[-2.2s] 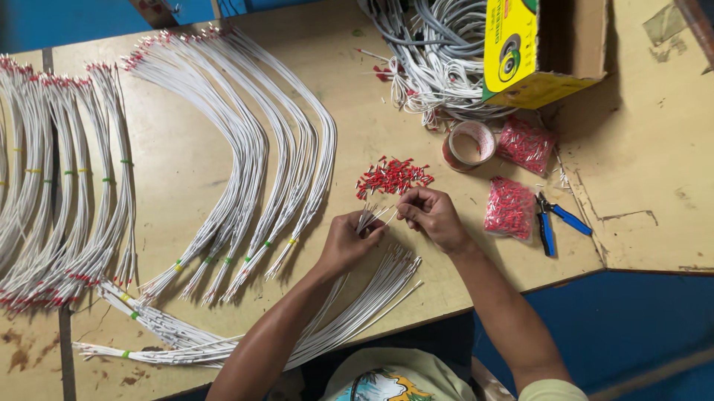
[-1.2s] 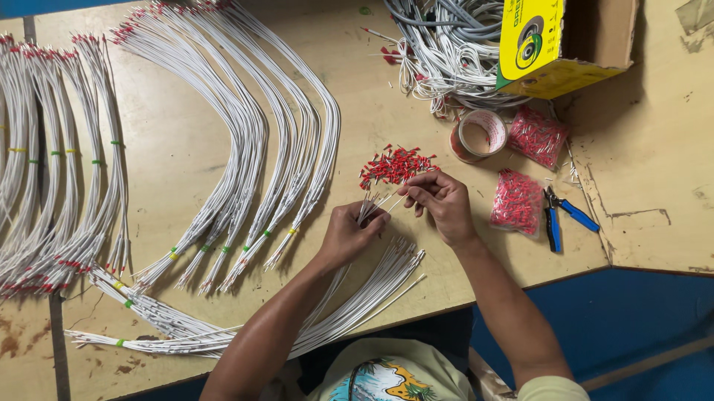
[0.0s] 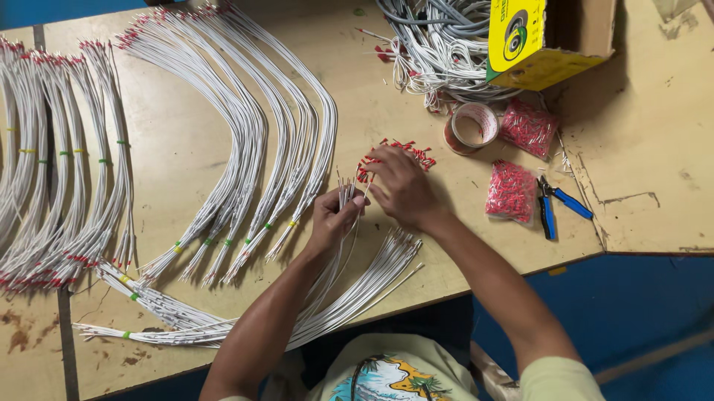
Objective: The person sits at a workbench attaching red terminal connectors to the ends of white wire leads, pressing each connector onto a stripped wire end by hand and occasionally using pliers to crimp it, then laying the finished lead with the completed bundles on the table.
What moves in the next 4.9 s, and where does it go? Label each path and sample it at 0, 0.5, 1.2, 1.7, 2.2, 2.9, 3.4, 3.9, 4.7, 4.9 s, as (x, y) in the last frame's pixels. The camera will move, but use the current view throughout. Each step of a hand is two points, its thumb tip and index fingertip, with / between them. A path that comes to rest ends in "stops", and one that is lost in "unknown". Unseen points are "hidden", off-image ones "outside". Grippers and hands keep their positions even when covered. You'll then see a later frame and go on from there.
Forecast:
bunch of white wire leads: (347, 196) (365, 201) (366, 197) (367, 192) (367, 193) (364, 195) (366, 197) stops
pile of loose red connectors: (396, 159) (398, 158) (401, 156) (401, 150) (401, 144) (411, 149) stops
red terminal connector: hidden hidden hidden hidden hidden hidden (407, 175) (402, 170) (395, 179) (393, 180)
left hand: (362, 198)/(367, 201) (377, 203)/(375, 203) (374, 196)/(371, 193) (376, 194)/(373, 189) (376, 195)/(372, 191) (374, 196)/(371, 193) (374, 200)/(371, 196) (374, 205)/(369, 197) stops
right hand: (367, 186)/(368, 166) (377, 169)/(377, 162) (392, 161)/(393, 149) (378, 139)/(381, 133) (394, 166)/(397, 161) (401, 178)/(405, 172) (405, 171)/(406, 163) (404, 165)/(399, 158) (404, 168)/(398, 165) (401, 171)/(395, 167)

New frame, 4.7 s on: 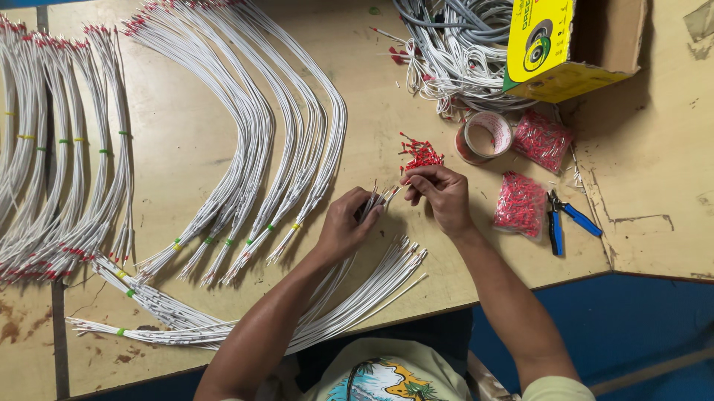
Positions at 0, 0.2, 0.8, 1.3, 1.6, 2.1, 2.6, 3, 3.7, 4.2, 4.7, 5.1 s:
red terminal connector: hidden hidden hidden (423, 190) (412, 191) (401, 190) (400, 192) (395, 195) hidden hidden hidden hidden
right hand: (412, 173)/(406, 170) (408, 177)/(403, 172) (423, 186)/(426, 182) (422, 197)/(427, 192) (410, 190)/(415, 184) (410, 186)/(405, 182) (409, 190)/(404, 186) (401, 193)/(403, 189) (418, 376)/(398, 368) outside (438, 230)/(442, 222) (423, 194)/(430, 190)

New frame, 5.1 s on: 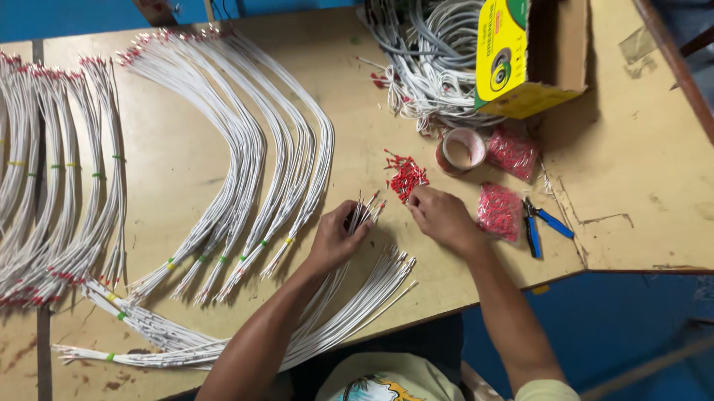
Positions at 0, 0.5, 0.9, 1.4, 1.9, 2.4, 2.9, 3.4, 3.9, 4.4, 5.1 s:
red terminal connector: (408, 200) (394, 208) (388, 212) (384, 218) hidden hidden hidden hidden hidden hidden hidden
red terminal connector: hidden hidden hidden hidden hidden (416, 201) (395, 207) (389, 208) (388, 209) (385, 212) hidden
right hand: (409, 208)/(415, 204) (396, 208)/(394, 197) (392, 207)/(392, 203) (386, 213)/(387, 208) (421, 200)/(425, 198) (415, 203)/(422, 202) (399, 204)/(395, 197) (399, 203)/(393, 203) (399, 205)/(392, 204) (390, 213)/(389, 200) (406, 206)/(410, 202)

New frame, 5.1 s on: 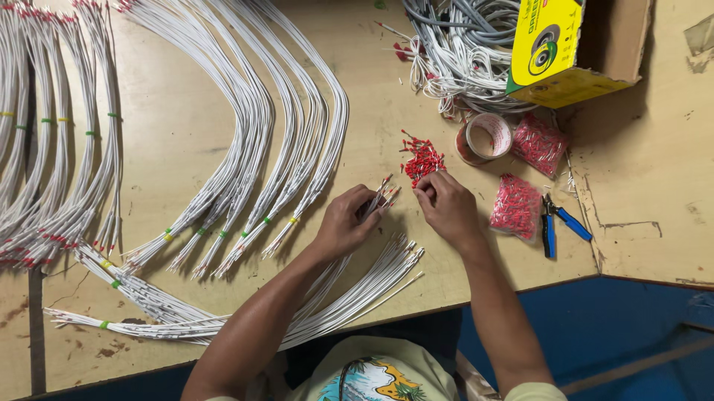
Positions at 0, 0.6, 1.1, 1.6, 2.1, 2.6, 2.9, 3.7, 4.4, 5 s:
red terminal connector: hidden (419, 181) (396, 192) (393, 195) hidden hidden hidden hidden hidden hidden
right hand: (416, 191)/(421, 188) (418, 181)/(423, 179) (408, 187)/(408, 182) (405, 192)/(403, 186) (431, 176)/(432, 171) (431, 190)/(435, 189) (429, 193)/(435, 190) (436, 185)/(442, 182) (435, 197)/(446, 193) (428, 190)/(434, 191)

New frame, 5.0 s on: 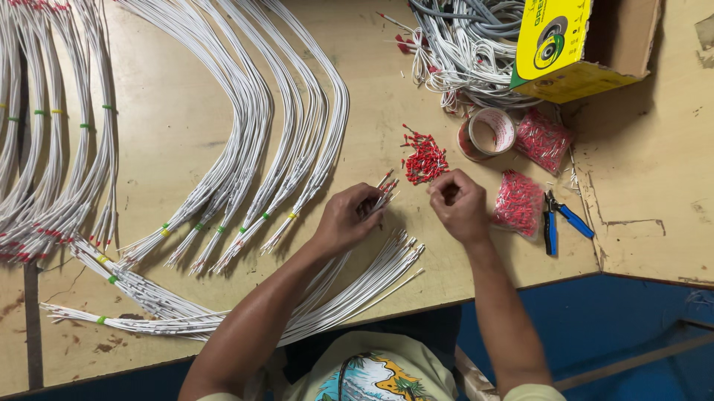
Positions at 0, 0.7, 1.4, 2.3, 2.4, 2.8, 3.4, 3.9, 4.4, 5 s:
red terminal connector: (430, 187) (401, 191) (396, 196) hidden hidden hidden hidden hidden hidden hidden
red terminal connector: hidden hidden hidden hidden hidden (423, 178) (395, 185) (393, 190) hidden hidden
left hand: (383, 212)/(381, 198) (383, 218)/(383, 200) (383, 216)/(383, 197) (383, 199)/(381, 183) (384, 198)/(382, 185) (384, 199)/(383, 186) (378, 212)/(381, 195) stops
right hand: (429, 186)/(435, 186) (410, 187)/(409, 180) (399, 192)/(400, 186) (412, 173)/(420, 171) (411, 172)/(421, 172) (419, 172)/(425, 170) (401, 179)/(399, 174) (399, 185)/(398, 180) (411, 174)/(412, 169) (400, 181)/(403, 174)

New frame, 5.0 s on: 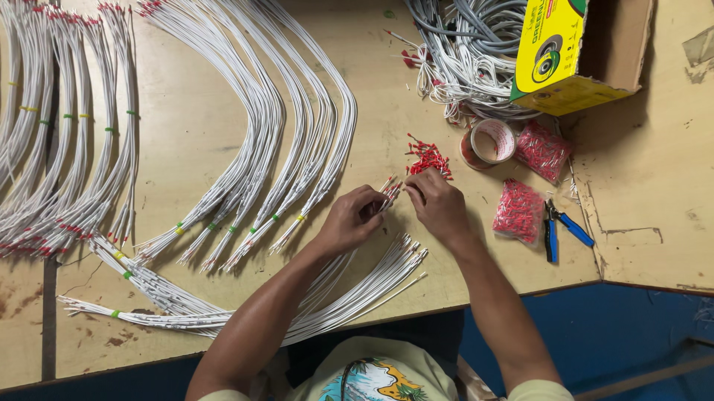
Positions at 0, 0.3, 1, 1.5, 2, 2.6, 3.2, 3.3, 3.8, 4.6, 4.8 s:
red terminal connector: hidden hidden hidden hidden hidden (416, 189) (404, 193) (405, 192) (404, 193) (396, 198) hidden
right hand: (405, 188)/(407, 182) (409, 193)/(414, 190) (416, 181)/(414, 175) (412, 185)/(413, 179) (428, 176)/(430, 169) (414, 192)/(420, 190) (405, 192)/(402, 185) (408, 188)/(402, 183) (411, 187)/(405, 182) (403, 197)/(401, 188) (430, 177)/(431, 171)

